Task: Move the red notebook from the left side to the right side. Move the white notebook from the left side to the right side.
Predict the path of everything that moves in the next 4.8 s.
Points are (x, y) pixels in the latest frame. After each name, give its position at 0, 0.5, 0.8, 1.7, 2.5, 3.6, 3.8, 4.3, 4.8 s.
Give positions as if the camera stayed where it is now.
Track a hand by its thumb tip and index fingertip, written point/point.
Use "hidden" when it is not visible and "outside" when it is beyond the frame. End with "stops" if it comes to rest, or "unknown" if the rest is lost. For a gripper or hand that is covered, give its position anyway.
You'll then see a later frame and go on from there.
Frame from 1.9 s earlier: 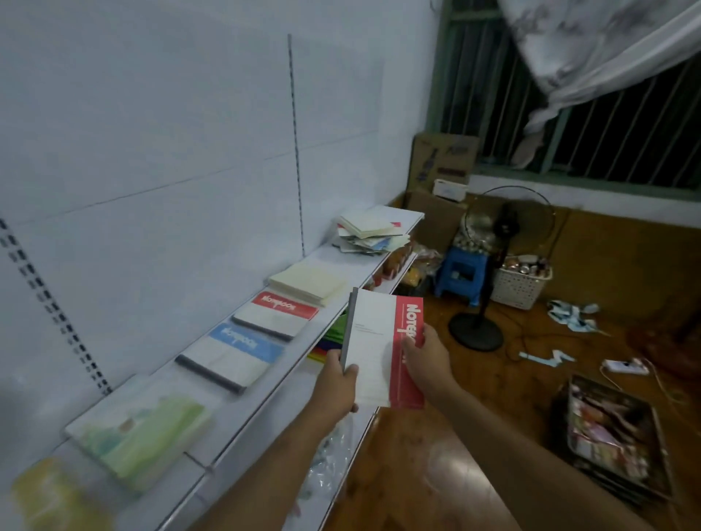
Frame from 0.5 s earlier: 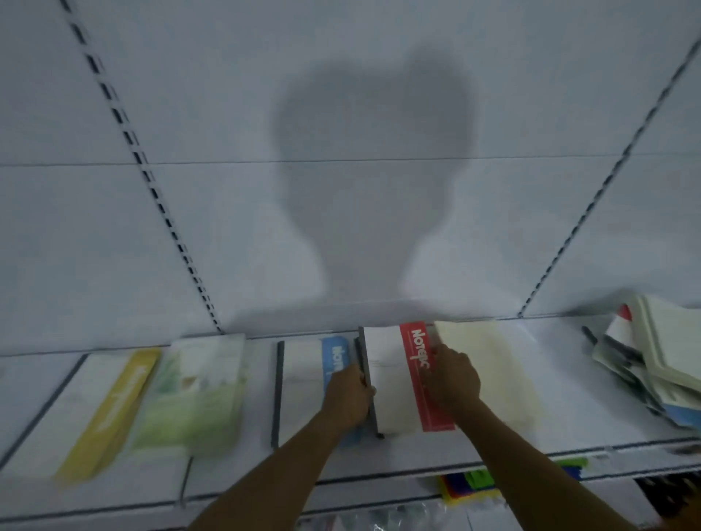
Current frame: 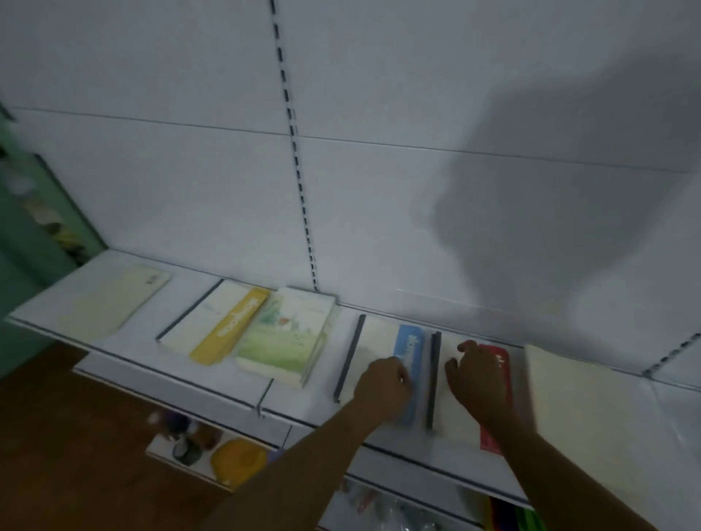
white notebook with barcode: (115, 301) (115, 301) (115, 301) (115, 301) (106, 297) outside outside outside outside
left hand: (406, 376)/(402, 377) (82, 389)/(77, 399) outside outside (77, 300)/(89, 300) outside/(178, 520) outside outside outside
right hand: (452, 358)/(461, 353) (141, 334)/(151, 337) outside (33, 269)/(43, 277) (108, 291)/(143, 293) outside outside outside outside

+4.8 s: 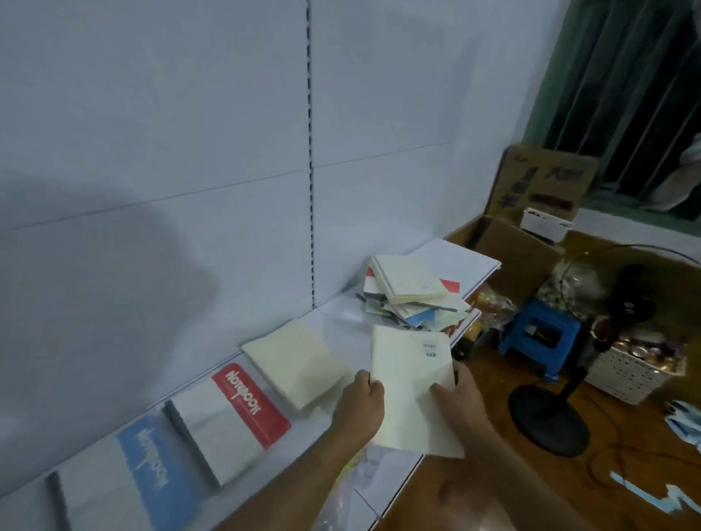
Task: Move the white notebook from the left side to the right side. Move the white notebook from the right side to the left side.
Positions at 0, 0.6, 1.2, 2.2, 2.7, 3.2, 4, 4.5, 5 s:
white notebook with barcode: (413, 389) (305, 354) (322, 358) (322, 358) (322, 358) hidden hidden hidden hidden
bunch of speckled white notebooks: (407, 278) (407, 278) (407, 278) (407, 272) (307, 317) (305, 348) stops
bunch of red-striped notebooks: (449, 287) (449, 287) (449, 287) (449, 287) (449, 287) (449, 287) (426, 282) (369, 283) (234, 423)
left hand: (375, 379)/(374, 388) (287, 369)/(273, 369) (311, 319)/(303, 318) (402, 273)/(393, 283) (306, 332)/(297, 338) (301, 345)/(278, 346) (419, 296)/(414, 299) (341, 289)/(339, 297) (194, 458)/(177, 471)
right hand: (433, 384)/(448, 359) (318, 345)/(316, 328) (337, 306)/(336, 300) (422, 266)/(430, 273) (324, 308)/(332, 313) (328, 321)/(334, 325) (412, 276)/(417, 273) (353, 277)/(352, 278) (228, 392)/(229, 385)

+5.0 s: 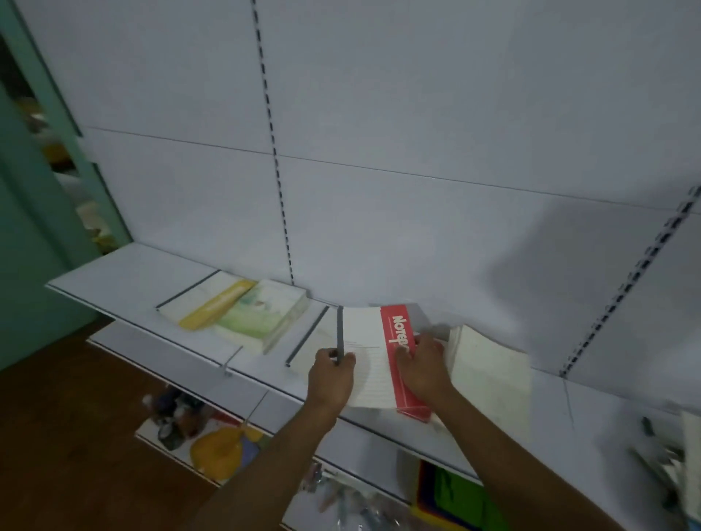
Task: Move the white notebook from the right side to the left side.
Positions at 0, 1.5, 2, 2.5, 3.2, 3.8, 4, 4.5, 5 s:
bunch of red-striped notebooks: (379, 358) (395, 365) stops
bunch of white notebooks with barcode: outside outside outside outside (384, 362) (353, 351) (438, 347) (479, 378) (483, 379)
left hand: (348, 349)/(340, 349) (539, 386)/(536, 385) outside/(692, 476) outside/(695, 467) (361, 386)/(344, 362) (331, 374)/(301, 332) (414, 361)/(399, 326) (467, 386)/(453, 352) (466, 379)/(453, 359)
right hand: (398, 341)/(407, 340) (618, 417)/(624, 419) outside outside (407, 370)/(420, 355) (366, 360)/(384, 342) (455, 357)/(475, 349) (493, 384)/(520, 388) (493, 386)/(524, 394)

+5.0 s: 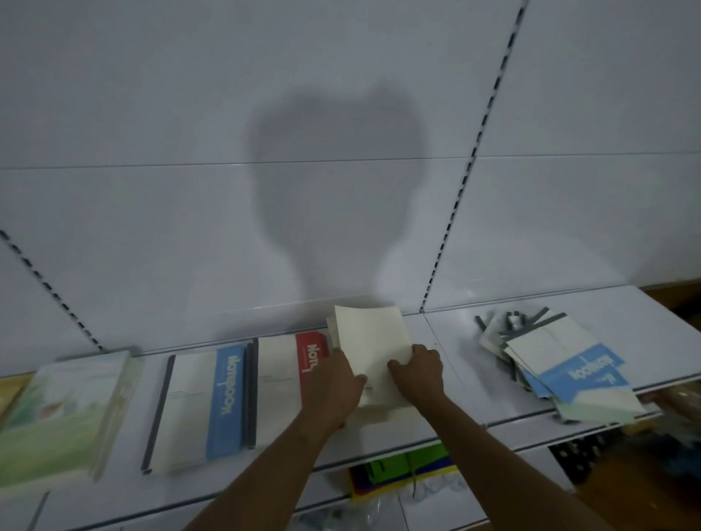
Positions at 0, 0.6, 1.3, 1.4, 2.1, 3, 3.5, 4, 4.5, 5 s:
bunch of white notebooks with barcode: (373, 353) (371, 357) (392, 356) (395, 357) (391, 357) (410, 357) (434, 354) (442, 311) (398, 310) (343, 346)
left hand: (366, 369)/(346, 353) (376, 391)/(341, 356) (389, 377)/(347, 358) (388, 378)/(344, 352) (339, 365)/(339, 367) (359, 361)/(353, 353) (380, 359)/(370, 355) (419, 332)/(410, 311) (404, 327)/(395, 315) (339, 361)/(324, 332)
right hand: (388, 360)/(411, 351) (392, 362)/(406, 353) (409, 363)/(420, 357) (413, 365)/(421, 360) (424, 361)/(430, 359) (426, 357)/(432, 357) (443, 358)/(444, 354) (438, 319)/(443, 305) (386, 346)/(379, 323) (406, 350)/(429, 343)

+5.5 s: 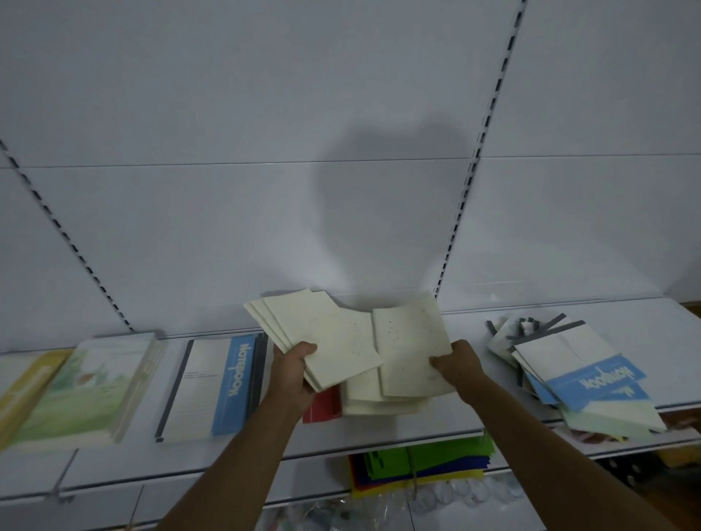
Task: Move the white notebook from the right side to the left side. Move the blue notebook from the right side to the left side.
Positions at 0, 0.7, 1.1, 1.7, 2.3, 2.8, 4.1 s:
bunch of white notebooks with barcode: (315, 337) (374, 350) (396, 348) (380, 352) stops
bunch of blue-striped notebooks: (578, 368) (578, 368) (578, 368) (578, 368) (578, 368) (576, 360) (574, 383)
left hand: (317, 349)/(308, 326) (358, 353)/(364, 344) (383, 352)/(386, 345) (361, 341)/(344, 331) (387, 326)/(367, 311) (546, 350)/(531, 332) (568, 361)/(544, 364)
right hand: (430, 357)/(445, 351) (437, 337)/(425, 343) (417, 332)/(415, 338) (396, 338)/(415, 334) (502, 343)/(533, 328) (542, 371)/(557, 368) (620, 381)/(643, 385)

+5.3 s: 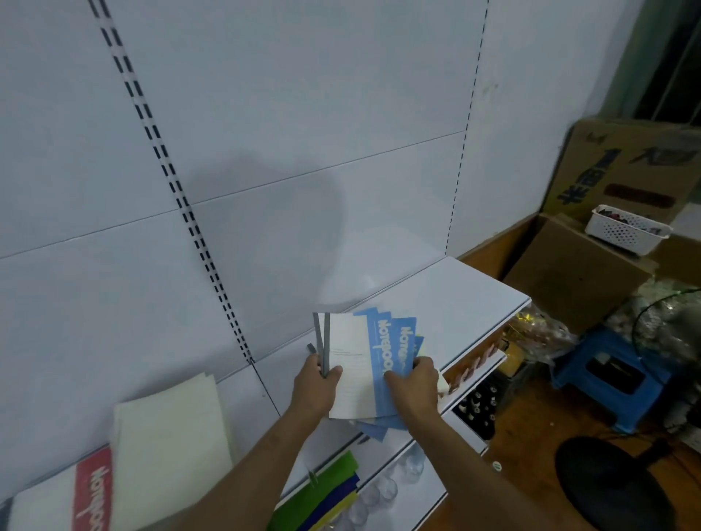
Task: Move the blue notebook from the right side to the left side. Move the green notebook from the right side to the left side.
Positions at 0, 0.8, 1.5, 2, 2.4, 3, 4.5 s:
bunch of blue-striped notebooks: (367, 365) outside hidden outside outside outside hidden
green illustrated notebook: (420, 386) (420, 386) (420, 386) (420, 386) (420, 386) (420, 386) (395, 362)
left hand: (338, 365)/(330, 364) outside unknown
right hand: (388, 372)/(405, 364) outside outside outside outside outside (426, 358)/(439, 353)

